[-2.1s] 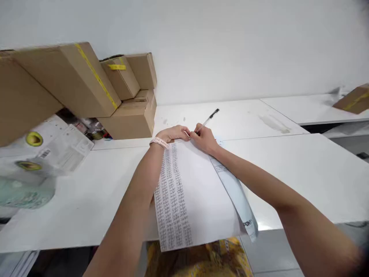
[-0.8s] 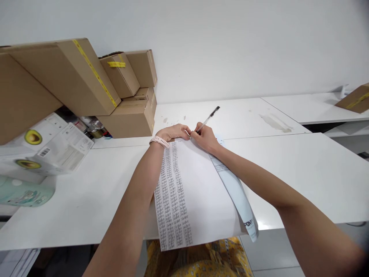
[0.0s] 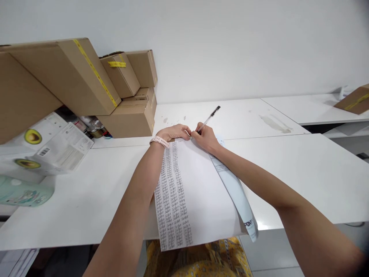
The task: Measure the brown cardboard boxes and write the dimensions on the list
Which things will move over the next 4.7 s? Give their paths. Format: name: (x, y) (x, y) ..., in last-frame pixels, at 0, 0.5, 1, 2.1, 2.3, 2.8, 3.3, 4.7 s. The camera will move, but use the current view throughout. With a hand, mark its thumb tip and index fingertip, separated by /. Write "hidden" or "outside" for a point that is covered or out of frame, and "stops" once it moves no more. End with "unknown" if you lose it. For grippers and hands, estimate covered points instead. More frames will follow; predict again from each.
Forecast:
black and clear pen: (207, 120) (207, 120) (208, 119) (207, 119) (208, 120) (207, 119) (210, 119) (262, 149)
right hand: (193, 133)/(199, 134) (193, 133)/(198, 134) (194, 133)/(199, 133) (194, 133)/(199, 134) (195, 133)/(200, 133) (195, 133)/(200, 133) (197, 132)/(201, 132) (252, 132)/(247, 133)

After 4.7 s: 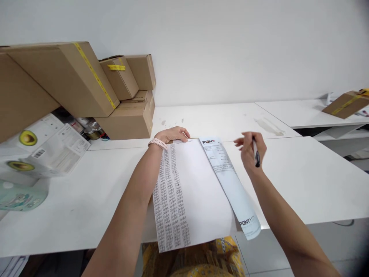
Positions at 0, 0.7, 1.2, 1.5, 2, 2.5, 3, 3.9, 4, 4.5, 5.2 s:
black and clear pen: (255, 151) (265, 192) stops
stapled white and blue paper sheets: (199, 191) (199, 189) (201, 192) (199, 192) (199, 192) (198, 190) (198, 190) (260, 158) (267, 154) (300, 137) (272, 178)
yellow tape measure: hidden (151, 212) (151, 212) (142, 201) (145, 198) (144, 197) (144, 197) (144, 198) (145, 198) (146, 198) (150, 211)
left hand: (187, 143)/(189, 138) (189, 143)/(189, 138) (154, 149)/(153, 136) (146, 193)/(138, 179) (150, 197)/(140, 184) (150, 197)/(140, 184) (150, 196)/(140, 184) (149, 196)/(141, 184) (150, 196)/(141, 184) (151, 195)/(141, 183) (156, 211)/(143, 193)
right hand: (246, 134)/(242, 135) (258, 216)/(250, 185) (228, 225)/(220, 208) (234, 216)/(222, 203) stops

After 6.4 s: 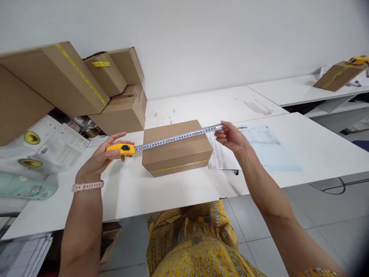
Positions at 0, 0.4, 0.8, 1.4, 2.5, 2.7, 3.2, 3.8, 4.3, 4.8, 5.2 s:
yellow tape measure: (122, 151) (127, 144) (127, 143) (127, 143) (171, 202) (181, 183) (186, 182) (176, 189) (134, 187) (149, 198) (177, 204)
left hand: (123, 151)/(127, 134) (128, 141)/(134, 132) (129, 141)/(137, 133) (128, 141)/(137, 134) (169, 195)/(177, 185) (184, 174)/(187, 172) (188, 170)/(191, 172) (178, 185)/(177, 174) (136, 185)/(132, 173) (157, 203)/(148, 177) (181, 209)/(179, 188)
right hand: (219, 122)/(227, 129) (198, 126)/(203, 135) (196, 127)/(201, 136) (194, 129)/(198, 130) (182, 126)/(185, 126) (175, 123)/(176, 124) (173, 124)/(177, 127) (185, 105)/(186, 113) (202, 151)/(198, 140) (195, 132)/(193, 129) (194, 130)/(184, 126)

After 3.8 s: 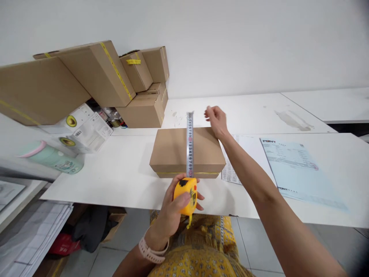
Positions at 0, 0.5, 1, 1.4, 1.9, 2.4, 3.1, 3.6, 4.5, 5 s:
yellow tape measure: (186, 195) (145, 182) (158, 198) (184, 211) (189, 211) (188, 208) (163, 226) (179, 233) (155, 196) (150, 190)
brown cardboard box with yellow tape: (187, 152) (188, 153) (187, 156) (187, 153) (187, 150) (186, 151) (181, 160) (185, 153) stops
left hand: (189, 192)/(189, 179) (147, 181)/(145, 168) (165, 206)/(160, 177) (188, 217)/(187, 193) (195, 218)/(193, 194) (193, 217)/(192, 194) (161, 251)/(172, 210) (180, 254)/(187, 216) (164, 202)/(152, 182) unknown
right hand: (208, 108)/(208, 116) (219, 160)/(215, 147) (214, 139)/(213, 135) (214, 136)/(204, 131) (207, 134)/(194, 126) (208, 134)/(194, 126) (197, 163)/(199, 149) (257, 169)/(243, 157) (248, 190)/(248, 176) (274, 181)/(269, 174)

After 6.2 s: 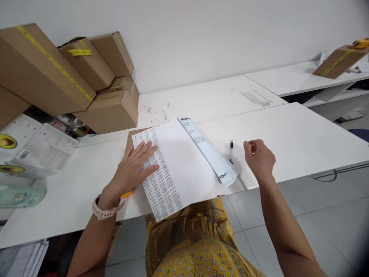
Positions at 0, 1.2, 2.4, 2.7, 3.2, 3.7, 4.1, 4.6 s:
black and clear pen: (231, 152) hidden (213, 194) (218, 205) (208, 217) (247, 152) (191, 103) (183, 103)
stapled white and blue paper sheets: (180, 164) (181, 167) (176, 169) (177, 175) (168, 181) (174, 178) (174, 177) (174, 174)
left hand: (157, 166)/(156, 147) (147, 162)/(142, 148) (148, 163)/(143, 148) (145, 163)/(142, 148) (171, 125)/(169, 124) (173, 129)/(167, 131) (169, 128)/(166, 130) (170, 127)/(166, 129)

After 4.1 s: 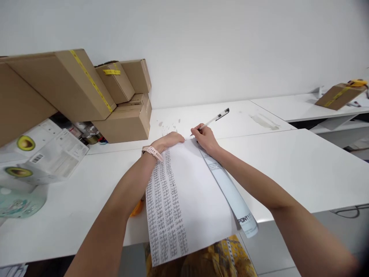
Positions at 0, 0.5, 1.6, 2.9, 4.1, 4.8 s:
black and clear pen: (211, 121) (202, 120) stops

